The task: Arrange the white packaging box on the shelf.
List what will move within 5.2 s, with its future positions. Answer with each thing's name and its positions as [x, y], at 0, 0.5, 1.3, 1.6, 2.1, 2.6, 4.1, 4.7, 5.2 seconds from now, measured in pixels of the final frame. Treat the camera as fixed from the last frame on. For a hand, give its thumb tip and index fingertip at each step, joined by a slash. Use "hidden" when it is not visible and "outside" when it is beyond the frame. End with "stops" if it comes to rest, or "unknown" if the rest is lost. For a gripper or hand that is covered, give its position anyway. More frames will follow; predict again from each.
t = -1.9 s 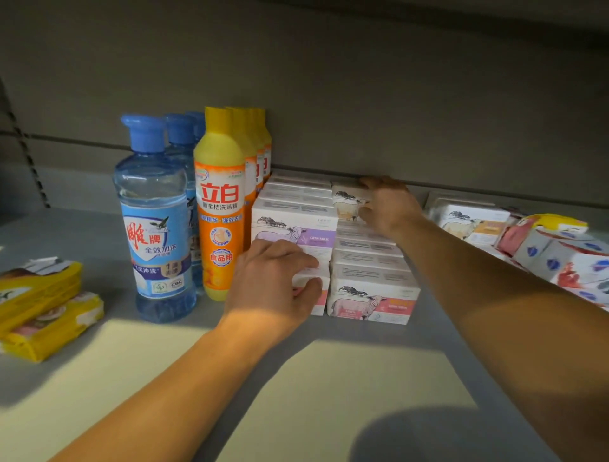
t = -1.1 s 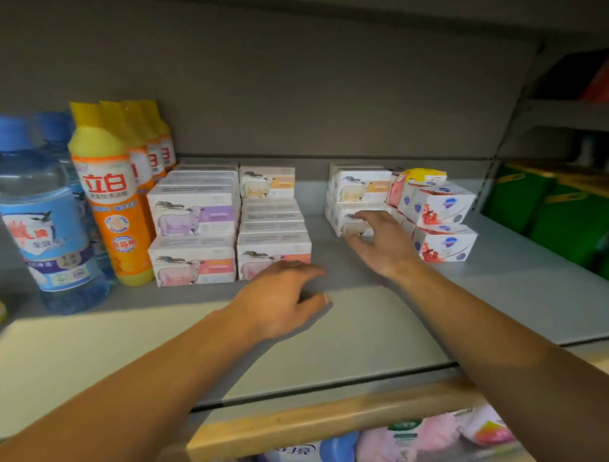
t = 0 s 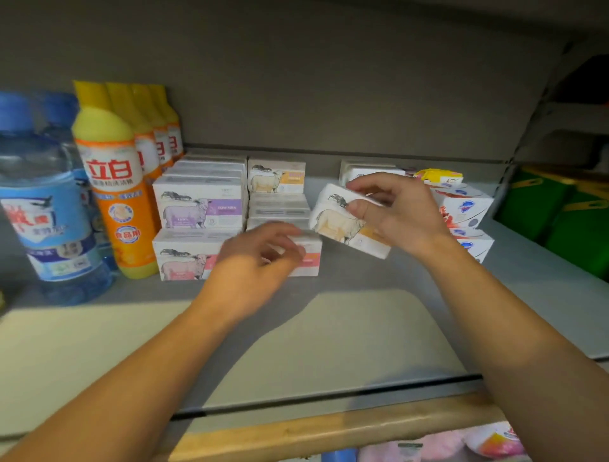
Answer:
white soap box with orange cow print: [352, 222] [268, 207] [281, 191] [290, 211] [291, 203] [296, 212] [293, 210] [271, 182] [269, 181]
left hand: [298, 252]/[303, 235] [241, 201]/[254, 203] [257, 204]/[249, 196] [256, 203]/[266, 228] [252, 199]/[266, 216] [263, 211]/[260, 190] [239, 261]/[229, 240] [238, 252]/[235, 236] [237, 250]/[236, 234]
right hand: [345, 204]/[345, 188] [307, 210]/[305, 186] [324, 205]/[315, 202] [322, 195]/[310, 214] [328, 198]/[318, 207] [309, 217]/[310, 175] [304, 222]/[309, 188] [284, 187]/[280, 160] [281, 185]/[279, 160]

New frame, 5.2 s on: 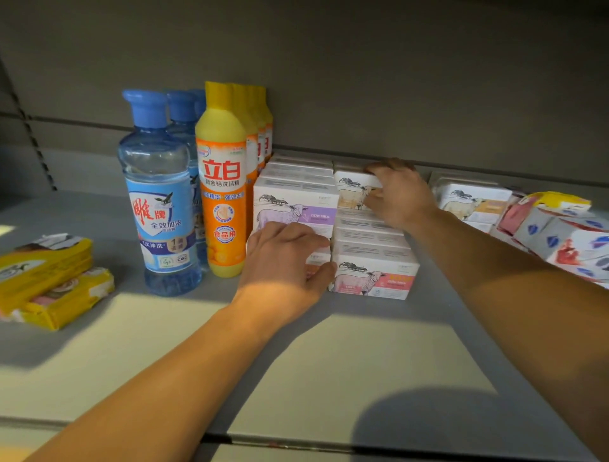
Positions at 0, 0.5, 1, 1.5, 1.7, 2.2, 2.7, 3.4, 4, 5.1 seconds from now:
white soap box with orange cow print: [474, 204] [474, 204] [474, 204] [457, 201] [454, 201] [464, 199] [402, 229] [394, 220] [387, 203] [419, 203]
left hand: [330, 264]/[324, 244] [358, 295]/[359, 270] [440, 342]/[419, 330] [443, 342]/[438, 315] [443, 342]/[440, 314] [444, 342]/[442, 311] [390, 219]/[388, 202] [364, 202]/[346, 184] [345, 181]/[350, 204] [371, 206]/[369, 160]
right hand: [367, 195]/[366, 168] [431, 274]/[438, 253] [460, 253]/[463, 238] [455, 213]/[464, 179] [457, 210]/[467, 178] [461, 203]/[471, 174] [391, 235]/[386, 190] [424, 211]/[412, 184] [424, 209]/[416, 196] [432, 205]/[429, 184]

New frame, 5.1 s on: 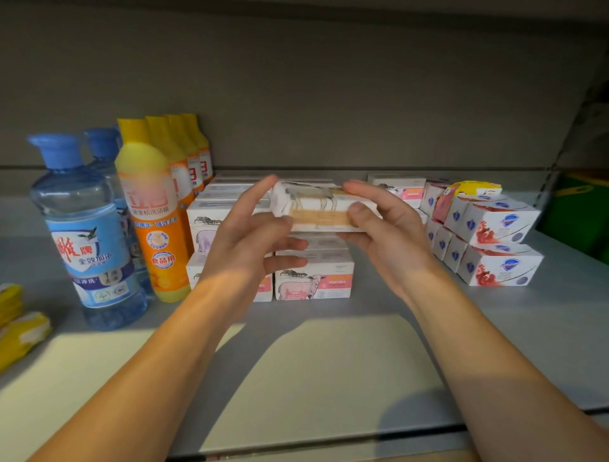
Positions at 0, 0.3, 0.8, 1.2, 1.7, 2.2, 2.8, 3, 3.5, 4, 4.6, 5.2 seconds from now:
white soap box with orange cow print: [322, 208] [309, 217] [319, 223] [335, 217] [315, 229] [294, 212] [292, 210] [293, 209] [306, 197] stops
white soap box with pink cow print: [422, 219] [422, 219] [422, 219] [422, 219] [422, 219] [422, 219] [422, 219] [422, 219] [422, 219] [386, 229] [394, 234] [301, 229]
left hand: [290, 215]/[282, 174] [277, 205]/[267, 192] [302, 238]/[290, 186] [282, 236]/[276, 212] [285, 292]/[280, 262] [284, 287]/[283, 256] [285, 285]/[285, 253] [287, 288]/[284, 254] [364, 320]/[367, 292] [384, 339]/[385, 308] [380, 334]/[383, 308] [281, 215]/[284, 217]
right hand: [347, 207]/[340, 189] [346, 210]/[330, 195] [325, 245]/[326, 196] [343, 231]/[348, 188] [331, 234]/[333, 202] [309, 213]/[311, 186] [308, 210]/[309, 183] [309, 208]/[312, 180] [393, 235]/[402, 213] [383, 237]/[391, 207] [397, 227]/[401, 201] [315, 208]/[310, 189]

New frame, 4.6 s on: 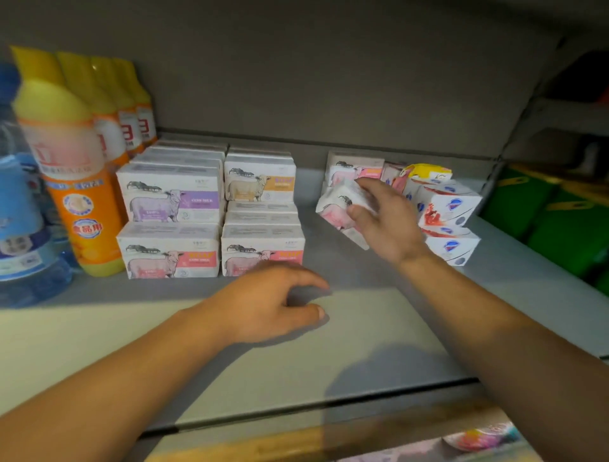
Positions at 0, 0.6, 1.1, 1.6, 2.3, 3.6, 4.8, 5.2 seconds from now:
white soap box with pink cow print: [346, 212] [246, 200] [258, 193] [270, 182] [267, 202] [267, 189] [251, 200] [251, 190]
left hand: [324, 310]/[330, 285] [226, 184]/[229, 187] [231, 188]/[231, 183] [244, 203]/[236, 162] [218, 172]/[243, 210] [257, 206]/[252, 156] [238, 318]/[238, 303] [236, 318]/[235, 306]
right hand: [350, 205]/[357, 180] [264, 179]/[260, 158] [297, 180]/[285, 171] [305, 165]/[292, 166] [298, 179]/[286, 203] [273, 213]/[274, 166] [262, 211]/[266, 176] [264, 196]/[264, 163]

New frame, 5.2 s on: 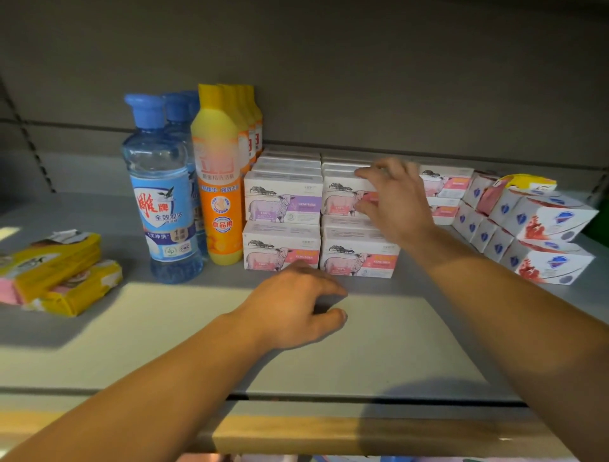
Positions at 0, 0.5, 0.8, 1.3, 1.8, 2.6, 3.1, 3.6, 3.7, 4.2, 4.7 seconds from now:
white soap box with pink cow print: [351, 196] [360, 198] [376, 191] stops
white soap box with pink cow print: [445, 182] [445, 182] [445, 182] [432, 180] [435, 180] [358, 203] [357, 189] [387, 189] [372, 190] [373, 217] [381, 183]
left hand: [345, 311]/[336, 302] [346, 312]/[343, 297] [391, 310]/[382, 288] [405, 316]/[404, 294] [403, 314]/[405, 292] [339, 209]/[341, 194] [321, 193]/[323, 190] [350, 207]/[334, 180] [336, 190]/[325, 192] [321, 188]/[335, 221] [333, 205]/[328, 171]
right hand: [358, 202]/[360, 172] [360, 200]/[369, 167] [424, 212]/[439, 187] [418, 196]/[425, 158] [420, 187]/[445, 161] [343, 211]/[343, 164] [388, 183]/[383, 164] [422, 171]/[404, 176] [399, 192]/[392, 173] [399, 186]/[385, 214] [410, 177]/[404, 170]

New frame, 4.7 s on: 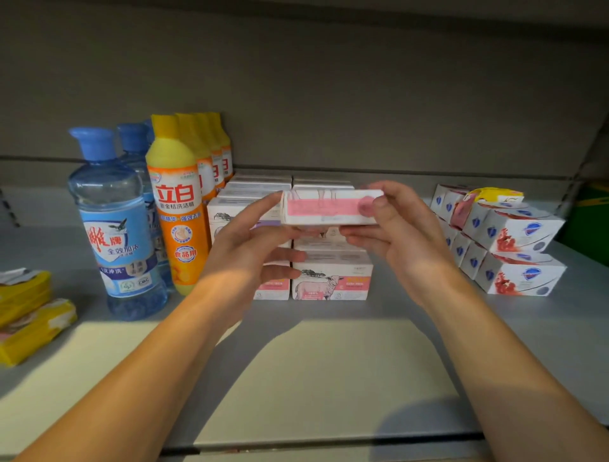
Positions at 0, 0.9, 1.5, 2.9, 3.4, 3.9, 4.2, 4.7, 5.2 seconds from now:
white soap box with pink cow print: [332, 207] [332, 229] [325, 231] [327, 225] [327, 225] [327, 225] hidden hidden hidden
white soap box with pink cow print: [409, 223] [409, 223] [409, 223] [393, 221] [388, 230] [381, 226] [280, 214] [320, 220] [326, 199]
left hand: [294, 229]/[289, 194] [297, 247]/[290, 222] [302, 273]/[305, 253] [306, 266]/[304, 256] [308, 265]/[307, 254] [305, 244]/[305, 213] [289, 220]/[286, 202] [297, 224]/[287, 205] [283, 222]/[281, 205]
right hand: [369, 197]/[363, 191] [349, 238]/[348, 199] [332, 235]/[331, 203] [386, 230]/[398, 202] [390, 237]/[394, 213] [372, 233]/[371, 190] [298, 214]/[299, 177] [350, 204]/[345, 180] [341, 206]/[333, 203]

